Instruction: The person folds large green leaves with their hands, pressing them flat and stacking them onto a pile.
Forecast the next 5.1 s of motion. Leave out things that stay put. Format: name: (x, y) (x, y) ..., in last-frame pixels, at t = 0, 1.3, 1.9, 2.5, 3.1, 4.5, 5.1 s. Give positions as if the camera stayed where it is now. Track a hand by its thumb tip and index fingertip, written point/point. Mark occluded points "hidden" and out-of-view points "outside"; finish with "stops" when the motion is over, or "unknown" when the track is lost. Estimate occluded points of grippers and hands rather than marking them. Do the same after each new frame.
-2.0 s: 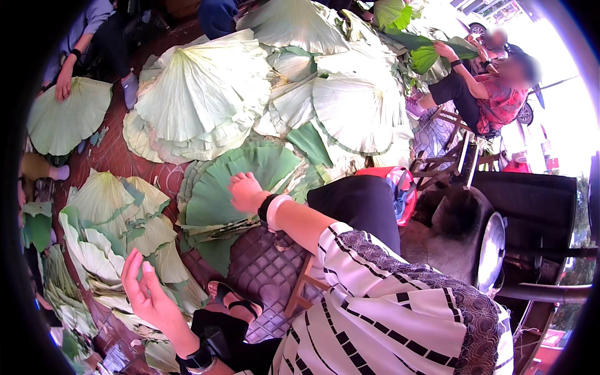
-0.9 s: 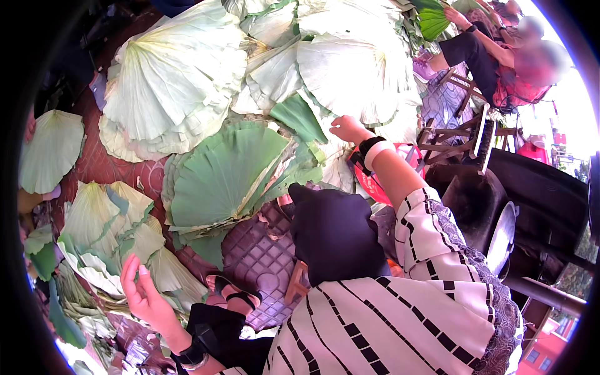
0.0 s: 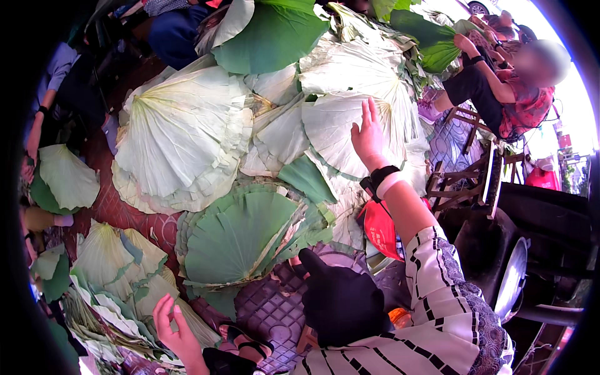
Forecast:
large green lotus leaf: hidden (169, 347) (186, 348) (190, 355) (197, 357) (206, 350) (206, 353)
left hand: (175, 310)/(171, 300) (167, 336)/(139, 317) (186, 344)/(157, 320) (176, 342)/(160, 336) (167, 346)/(165, 347) (180, 341)/(165, 337) (178, 344)/(169, 343)
right hand: (355, 125)/(365, 102) (172, 323)/(156, 326) (181, 327)/(166, 334) (177, 339)/(170, 344) (175, 341)/(163, 334) (179, 330)/(174, 328) (179, 332)/(175, 330)

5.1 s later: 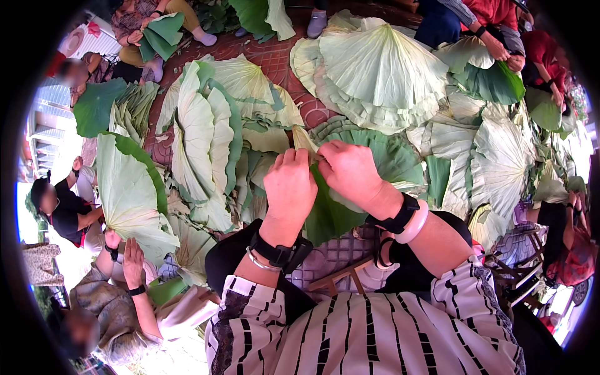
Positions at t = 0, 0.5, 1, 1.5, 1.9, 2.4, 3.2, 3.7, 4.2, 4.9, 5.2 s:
large green lotus leaf: (324, 197) (329, 193) (331, 189) (330, 189) (330, 189) (335, 189) (338, 187) (339, 186) (341, 182) (349, 185) (344, 185)
left hand: (304, 170)/(304, 160) (311, 163)/(313, 155) (315, 165)/(317, 154) (316, 170)/(320, 157) (319, 168)/(320, 154) (322, 173)/(325, 158) (325, 179)/(332, 164) (326, 181)/(332, 164) (328, 186)/(333, 168) (338, 193)/(347, 179) (328, 161)/(325, 166)
right hand: (325, 162)/(327, 158) (328, 160)/(333, 156) (336, 152)/(335, 147) (334, 154)/(339, 154) (336, 152)/(340, 148) (341, 149)/(341, 147) (336, 148)/(346, 148) (344, 147)/(352, 141) (347, 140)/(357, 144) (334, 152)/(340, 149) (330, 144)/(338, 144)

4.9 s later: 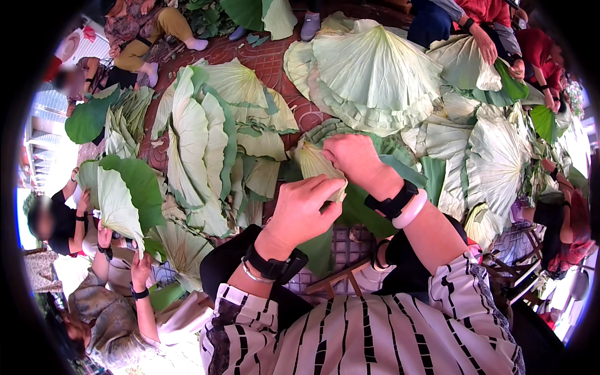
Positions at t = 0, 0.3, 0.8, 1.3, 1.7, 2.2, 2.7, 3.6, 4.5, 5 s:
large green lotus leaf: (343, 189) (338, 189) (336, 196) (331, 195) (329, 198) (325, 185) (308, 191) (328, 145) (315, 184) (320, 178)
left hand: (332, 198)/(341, 183) (321, 166)/(319, 170) (318, 173)/(301, 152) (307, 178)/(299, 154) (302, 165)/(298, 167) (298, 162)/(293, 159) (293, 167)/(291, 161) (291, 158)/(284, 137) (303, 166)/(296, 147) (301, 165)/(296, 147)
right hand: (328, 156)/(334, 152) (323, 148)/(332, 148) (318, 161)/(325, 163) (316, 166)/(321, 166) (313, 167)/(318, 163) (326, 156)/(330, 153) (309, 168)/(308, 153) (302, 168)/(299, 144) (312, 174)/(301, 143) (311, 173)/(301, 144)

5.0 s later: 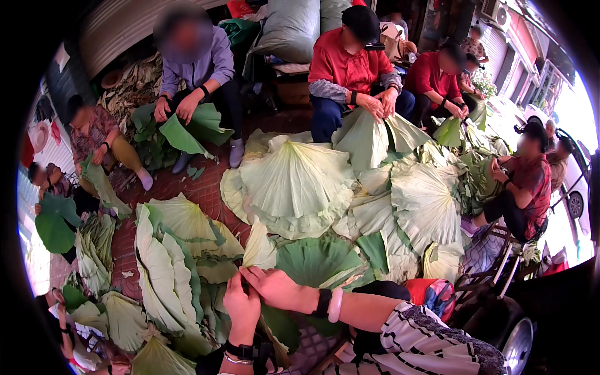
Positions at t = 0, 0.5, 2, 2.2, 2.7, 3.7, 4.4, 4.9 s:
large green lotus leaf: (267, 291) (267, 287) (289, 282) (270, 284) (262, 301) hidden (273, 295) (271, 297)
left hand: (250, 285)/(242, 272) (251, 284)/(244, 272) (250, 278)/(245, 263) (231, 283)/(223, 270) (227, 301)/(217, 290) unknown
right hand: (260, 289)/(245, 269) (262, 290)/(246, 269) (305, 311)/(306, 281) (345, 310)/(341, 292) (409, 287)/(391, 288) (418, 277)/(402, 282) (418, 281)/(399, 283) unknown

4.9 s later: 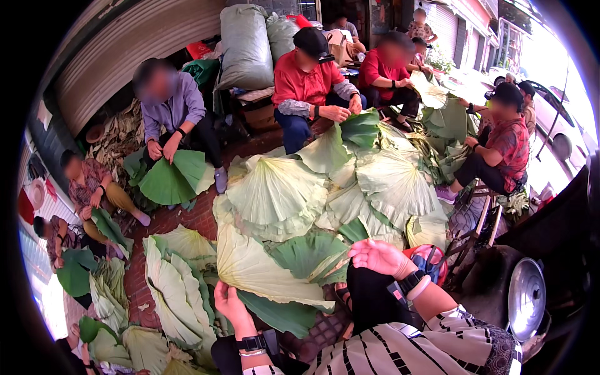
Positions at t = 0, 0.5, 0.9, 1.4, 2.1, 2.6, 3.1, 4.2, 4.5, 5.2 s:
large green lotus leaf: (264, 281) (264, 280) (264, 279) (262, 280) (262, 280) (263, 280) (252, 275) (262, 251) (273, 257) (268, 282)
left hand: (231, 285)/(223, 278) (234, 284)/(227, 277) (237, 285)/(228, 278) (233, 283)/(225, 278) (234, 285)/(222, 278) (238, 282)/(228, 276) (237, 278)/(226, 271) (250, 257)/(242, 245) (255, 259)/(249, 246) (254, 265)/(249, 255)

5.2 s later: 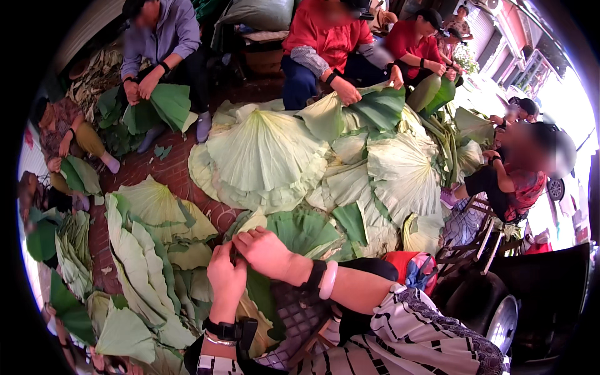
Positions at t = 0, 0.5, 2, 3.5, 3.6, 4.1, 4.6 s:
large green lotus leaf: (255, 281) (264, 282) (266, 289) (263, 273) (263, 269) (267, 261) (263, 257)
right hand: (249, 254)/(241, 238) (255, 245)/(248, 235) (260, 247)/(249, 240) (256, 240)/(245, 235) stops

